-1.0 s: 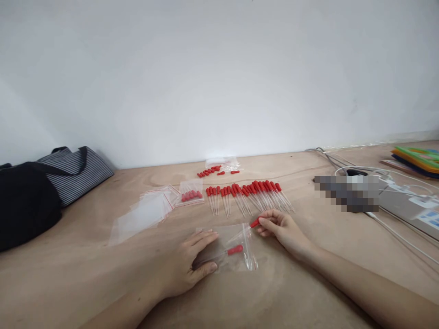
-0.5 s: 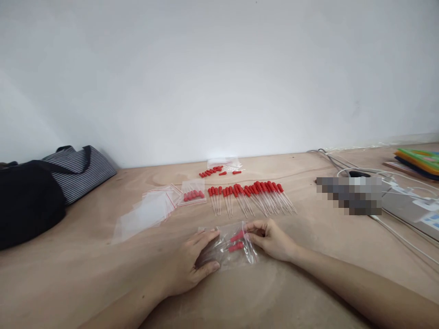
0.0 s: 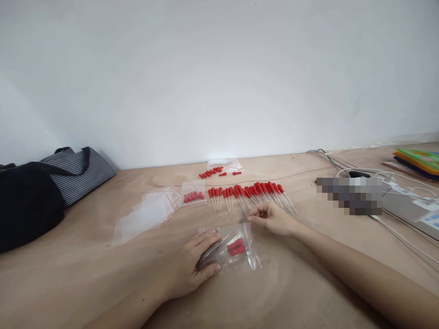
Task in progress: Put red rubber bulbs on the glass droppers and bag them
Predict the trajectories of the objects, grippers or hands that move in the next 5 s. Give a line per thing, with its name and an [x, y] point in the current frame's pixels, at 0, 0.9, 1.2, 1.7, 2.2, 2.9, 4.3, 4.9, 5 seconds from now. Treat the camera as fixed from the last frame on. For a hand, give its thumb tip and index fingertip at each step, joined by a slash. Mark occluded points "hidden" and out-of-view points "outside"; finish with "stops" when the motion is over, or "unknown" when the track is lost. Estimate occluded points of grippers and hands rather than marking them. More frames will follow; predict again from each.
glass dropper with red bulb: [226, 203] [226, 203] [259, 207] [262, 219] [249, 234] [230, 243] hidden hidden hidden
glass dropper with red bulb: [217, 201] [217, 201] [217, 201] [217, 201] [217, 201] [217, 201] [218, 201] [247, 203] [265, 218]
right hand: [248, 220]/[249, 223] [229, 200]/[234, 188] [251, 211]/[253, 189] [260, 217]/[265, 215] [253, 234]/[257, 226] [243, 234]/[243, 235] [219, 193]/[217, 194] [259, 184]/[254, 184] [277, 197]/[272, 197]

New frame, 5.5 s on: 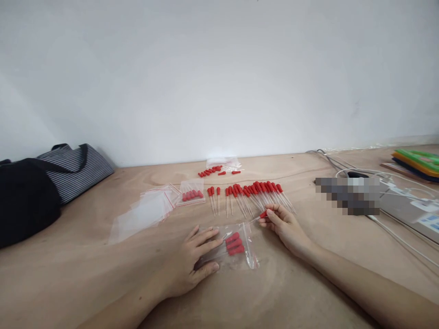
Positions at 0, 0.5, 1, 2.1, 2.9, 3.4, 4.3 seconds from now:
glass dropper with red bulb: [252, 222] [238, 231] [224, 238] [223, 238] hidden hidden hidden
glass dropper with red bulb: [219, 200] [219, 200] [219, 200] [219, 200] [218, 198] [227, 187] [260, 230]
left hand: [217, 266]/[226, 242] [218, 265]/[225, 232] stops
right hand: [267, 209]/[268, 209] [250, 222]/[249, 223] [241, 229]/[240, 229] [241, 229]/[233, 228] [220, 193]/[221, 191] [222, 181]/[222, 179] [267, 210]/[269, 210]

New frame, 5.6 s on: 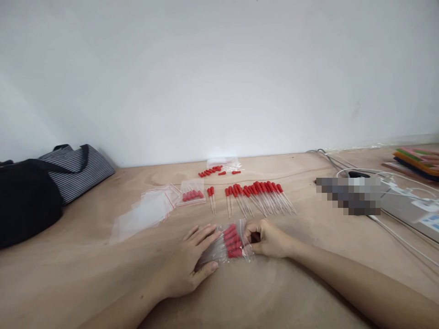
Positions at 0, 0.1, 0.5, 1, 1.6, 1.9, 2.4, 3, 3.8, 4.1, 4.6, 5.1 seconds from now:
clear zip bag: [225, 243] [225, 244] [216, 241] [211, 225] [214, 226] [212, 226] [211, 224] [213, 223] [211, 223] [208, 223] [205, 230] [203, 241]
left hand: [214, 263]/[224, 233] [212, 264]/[223, 235] [190, 231]/[201, 219] [195, 254]/[212, 248] [199, 246]/[205, 245] [199, 245]/[203, 246] [205, 241]/[211, 241] [201, 240]/[206, 238] [201, 241]/[208, 239] [194, 237]/[200, 238] [193, 229]/[185, 220] [202, 243]/[192, 229]
right hand: [242, 255]/[247, 249] [245, 250]/[250, 246] [250, 239]/[241, 232] [232, 238]/[226, 235] [231, 236]/[235, 238] [227, 237]/[228, 237] [221, 238]/[223, 238] [219, 238]/[221, 239] [211, 242]/[215, 242] [221, 234]/[222, 236] [224, 238]/[229, 241] [218, 258]/[227, 255]

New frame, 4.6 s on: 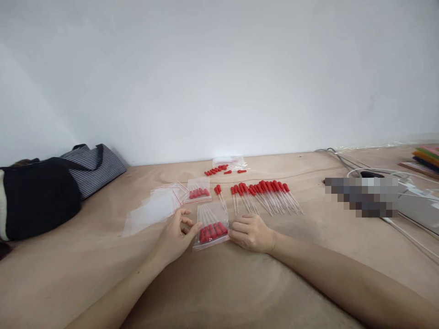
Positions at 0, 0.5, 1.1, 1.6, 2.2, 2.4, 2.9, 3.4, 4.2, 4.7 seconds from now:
clear zip bag: [211, 226] [209, 236] [188, 188] [192, 186] stops
clear zip bag: hidden hidden hidden [160, 204] [167, 208] [205, 240] [205, 241] [206, 240] [207, 238] [211, 240]
left hand: [199, 224]/[192, 216] [208, 238]/[198, 225] [179, 189]/[174, 182] [174, 203]/[169, 195] [163, 221]/[167, 221] [205, 252]/[209, 246] [232, 258]/[227, 217] [233, 265]/[228, 216] [232, 258]/[227, 217] [230, 263]/[228, 220]
right hand: [230, 234]/[235, 238] [224, 253]/[232, 251] [245, 251]/[246, 249] [243, 250]/[244, 247] [243, 244]/[245, 243] [244, 237]/[245, 237] [242, 240]/[233, 235] [243, 249]/[230, 244] [248, 282]/[220, 246] [249, 284]/[228, 264]

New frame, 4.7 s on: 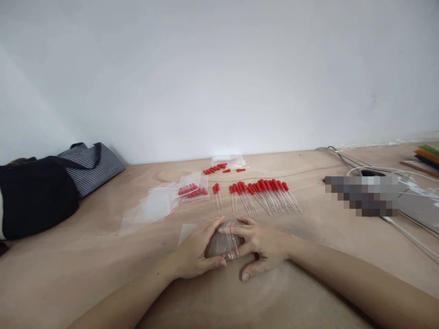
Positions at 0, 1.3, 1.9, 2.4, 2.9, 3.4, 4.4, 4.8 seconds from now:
clear zip bag: [208, 239] [204, 243] [206, 240] [213, 238] [214, 239] [218, 241] stops
glass dropper with red bulb: [219, 195] [218, 195] [243, 197] [242, 230] [219, 249] [222, 249] stops
glass dropper with red bulb: [217, 197] [217, 197] [217, 197] [217, 197] [217, 197] [217, 197] [263, 212] [254, 222]
left hand: [227, 263]/[225, 219] [222, 262]/[220, 222] [223, 260]/[220, 219] [231, 258]/[227, 217] [233, 261]/[230, 217] [211, 266]/[213, 230] stops
right hand: [246, 284]/[225, 264] [208, 189]/[210, 188] [248, 181]/[250, 181] [248, 231]/[254, 226] [237, 241]/[233, 242] [246, 213]/[243, 214] [277, 190]/[272, 193] [271, 203]/[266, 204]

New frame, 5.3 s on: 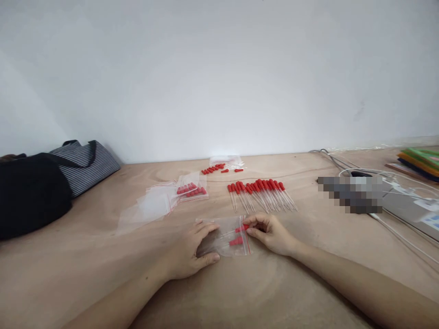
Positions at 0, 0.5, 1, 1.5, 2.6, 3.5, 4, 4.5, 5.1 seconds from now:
clear zip bag: [222, 238] [224, 235] [225, 237] [224, 238] [226, 236] [227, 232] [228, 226] stops
glass dropper with red bulb: [233, 233] [226, 238] [226, 240] [226, 240] [228, 238] [227, 236] hidden hidden hidden
glass dropper with red bulb: [232, 196] [232, 196] [232, 196] [231, 189] [256, 216] [236, 226] [230, 225] stops
glass dropper with red bulb: [235, 196] [235, 196] [235, 196] [235, 196] [235, 196] [235, 196] [235, 196] [236, 195] [235, 184]
left hand: [218, 256]/[220, 228] [225, 255]/[227, 229] [220, 256]/[224, 230] [217, 255]/[222, 223] [221, 253]/[225, 226] [224, 252]/[231, 227] [228, 240]/[233, 218] [227, 240]/[230, 219] [226, 240]/[229, 218]
right hand: [246, 230]/[243, 227] [246, 222]/[243, 225] [230, 196]/[234, 194] [229, 190]/[234, 197] [269, 204]/[264, 209] [248, 222]/[245, 220] [244, 219]/[239, 221] [236, 193]/[239, 193] [230, 182]/[231, 184]

